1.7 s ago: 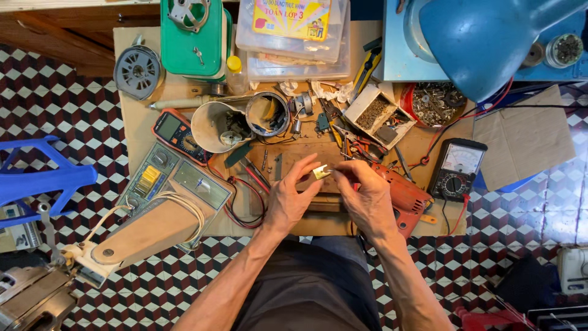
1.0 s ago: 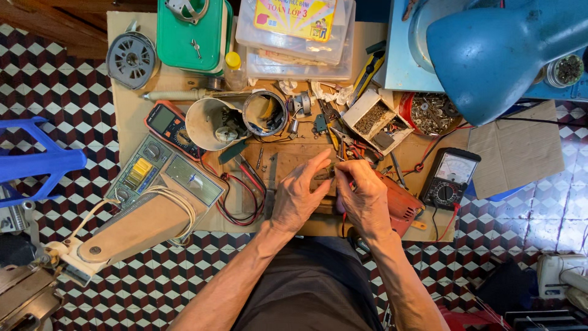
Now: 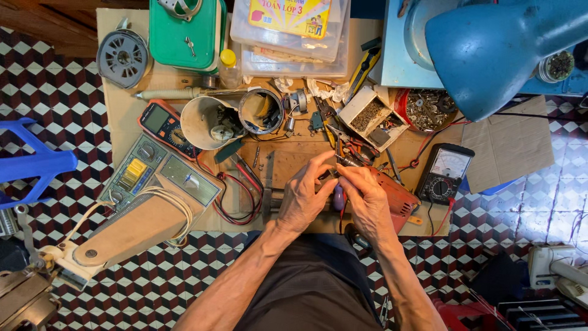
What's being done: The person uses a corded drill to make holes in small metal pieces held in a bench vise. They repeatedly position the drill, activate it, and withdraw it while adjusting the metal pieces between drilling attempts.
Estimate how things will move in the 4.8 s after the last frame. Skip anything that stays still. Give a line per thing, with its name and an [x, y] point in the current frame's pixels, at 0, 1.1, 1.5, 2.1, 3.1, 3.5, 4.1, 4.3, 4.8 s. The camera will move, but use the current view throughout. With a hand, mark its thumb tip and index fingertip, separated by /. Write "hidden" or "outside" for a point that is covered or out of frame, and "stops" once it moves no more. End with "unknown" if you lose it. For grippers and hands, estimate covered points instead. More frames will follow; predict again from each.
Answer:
orange corded drill: [396, 199] [396, 199] [390, 197] [409, 219] [348, 219] [342, 205] [342, 192] [346, 191] [349, 190]
small brass metal bracket: [328, 172] [290, 188] [297, 178] [299, 175] [309, 171] stops
left hand: [337, 181]/[330, 150] [290, 190]/[283, 174] [301, 183]/[297, 170] [304, 180]/[297, 168] [308, 177]/[305, 167] stops
right hand: [343, 182]/[339, 167] [328, 171]/[328, 168] [393, 219]/[395, 214] [425, 233]/[416, 221] [365, 222]/[380, 187] [360, 199]/[373, 173] [365, 197]/[380, 171] [368, 193]/[382, 171] [372, 188]/[382, 174]

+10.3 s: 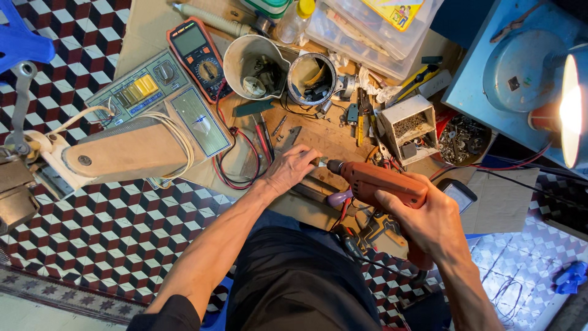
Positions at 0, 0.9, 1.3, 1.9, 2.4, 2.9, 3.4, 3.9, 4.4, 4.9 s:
orange corded drill: [383, 186] [435, 236] [424, 240] [413, 245] [401, 244] [412, 243] [413, 241] [411, 255] [403, 234] [396, 197]
small brass metal bracket: [318, 162] [309, 164] [317, 156] [321, 139] [319, 146] [324, 150] stops
left hand: [312, 168]/[317, 155] [310, 166]/[308, 151] [318, 159]/[314, 145] [320, 143]/[315, 129] [314, 150]/[315, 134] [279, 136]/[277, 127] [332, 120]/[329, 97] [334, 122]/[330, 122] [318, 159]/[320, 136] [340, 191]/[342, 183]
right hand: [382, 196]/[400, 177] [448, 244]/[449, 235] [438, 251]/[430, 238] [426, 263]/[420, 251] [417, 260]/[413, 255] [423, 261]/[422, 251] [424, 259]/[421, 248] [419, 271]/[416, 262] [416, 247]/[408, 235] [410, 206]/[397, 195]

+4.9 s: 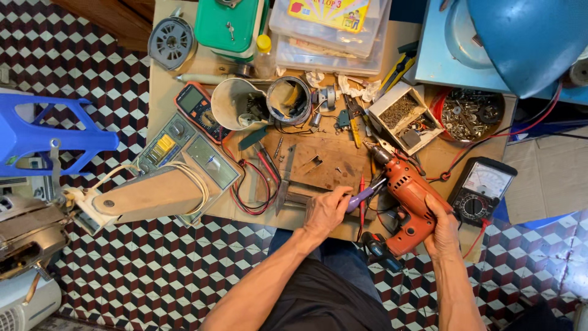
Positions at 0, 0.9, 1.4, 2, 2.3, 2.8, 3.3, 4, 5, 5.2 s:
orange corded drill: [413, 191] [411, 187] [414, 186] [409, 187] [407, 187] [407, 188] [407, 188] [426, 193] stops
small silver metal cylinder: [315, 120] [315, 120] [325, 123] [312, 154] [310, 159] [311, 157] [315, 149] [316, 139] [339, 120] [369, 113]
tiny metal screw: [338, 170] [338, 170] [338, 170] [338, 170] [338, 170] [338, 170] [338, 170] [338, 170] [366, 135] [384, 119]
left hand: [347, 197]/[348, 188] [318, 128]/[310, 122] [328, 128]/[320, 125] [320, 155]/[313, 148] [319, 158]/[310, 152] [319, 157]/[313, 150] [324, 151]/[318, 144] [327, 145]/[321, 133] [345, 136]/[343, 116] [370, 131]/[373, 109]
right hand: [428, 197]/[416, 189] [424, 197]/[424, 201] [426, 205]/[434, 202] [423, 204]/[423, 201] [421, 204]/[422, 201] [422, 206]/[424, 204] [427, 211]/[433, 210] [374, 195]/[384, 185] [375, 138]/[373, 133] [396, 118]/[396, 114]

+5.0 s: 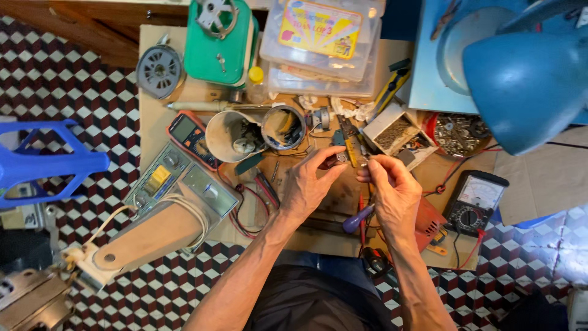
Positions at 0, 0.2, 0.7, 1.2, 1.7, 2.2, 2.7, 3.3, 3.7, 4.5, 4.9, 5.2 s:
orange corded drill: [425, 219] [425, 219] [425, 219] [425, 219] [425, 219] [409, 211] [426, 218] [450, 271] [396, 258] [371, 248] [365, 246] [362, 242]
small silver metal cylinder: [338, 158] [366, 153] [388, 145] [383, 145] [311, 186] [314, 187] [295, 193] [340, 197] [346, 197] [348, 198] [352, 202] [352, 201]
tiny metal screw: [364, 163] [380, 149] [391, 145] [391, 144] [356, 176] [331, 199] [331, 199] hidden hidden hidden hidden hidden
left hand: [343, 169]/[341, 148] [369, 165]/[371, 141] [388, 157]/[392, 131] [384, 157]/[387, 134] [317, 192]/[311, 178] [320, 192]/[314, 179] [305, 197]/[297, 186] [345, 202]/[341, 191] [346, 202]/[345, 191] [350, 202]/[346, 193] [351, 205]/[351, 198] [352, 206]/[351, 197]
right hand: [374, 166]/[370, 160] [394, 148]/[394, 143] [403, 143]/[399, 139] [403, 142]/[397, 139] [332, 198]/[334, 194] [427, 241]/[430, 241] [438, 226]/[425, 219] [462, 294]/[467, 264] [405, 276]/[427, 252] [385, 269]/[415, 230] [383, 262]/[405, 227] [383, 261]/[406, 225]

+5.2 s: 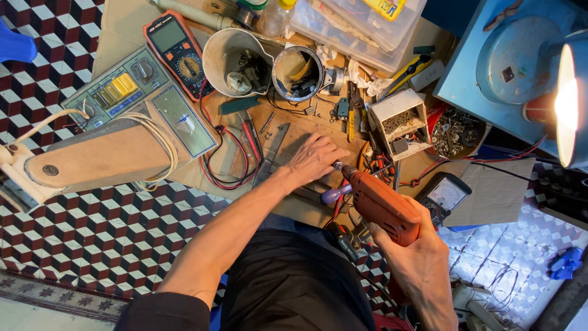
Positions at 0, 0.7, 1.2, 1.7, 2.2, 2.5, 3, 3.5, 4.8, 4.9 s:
orange corded drill: [382, 204] [381, 202] [372, 197] [374, 197] [374, 197] [370, 195] [366, 193] [363, 194] [364, 196] [370, 193]
right hand: [373, 228]/[401, 198] [372, 218]/[397, 200] [365, 210]/[390, 200] [364, 210]/[392, 199] [365, 209]/[391, 200] [362, 209]/[390, 198] [355, 207]/[387, 193] [351, 208]/[386, 192] [351, 212]/[382, 198] [359, 207]/[386, 196]

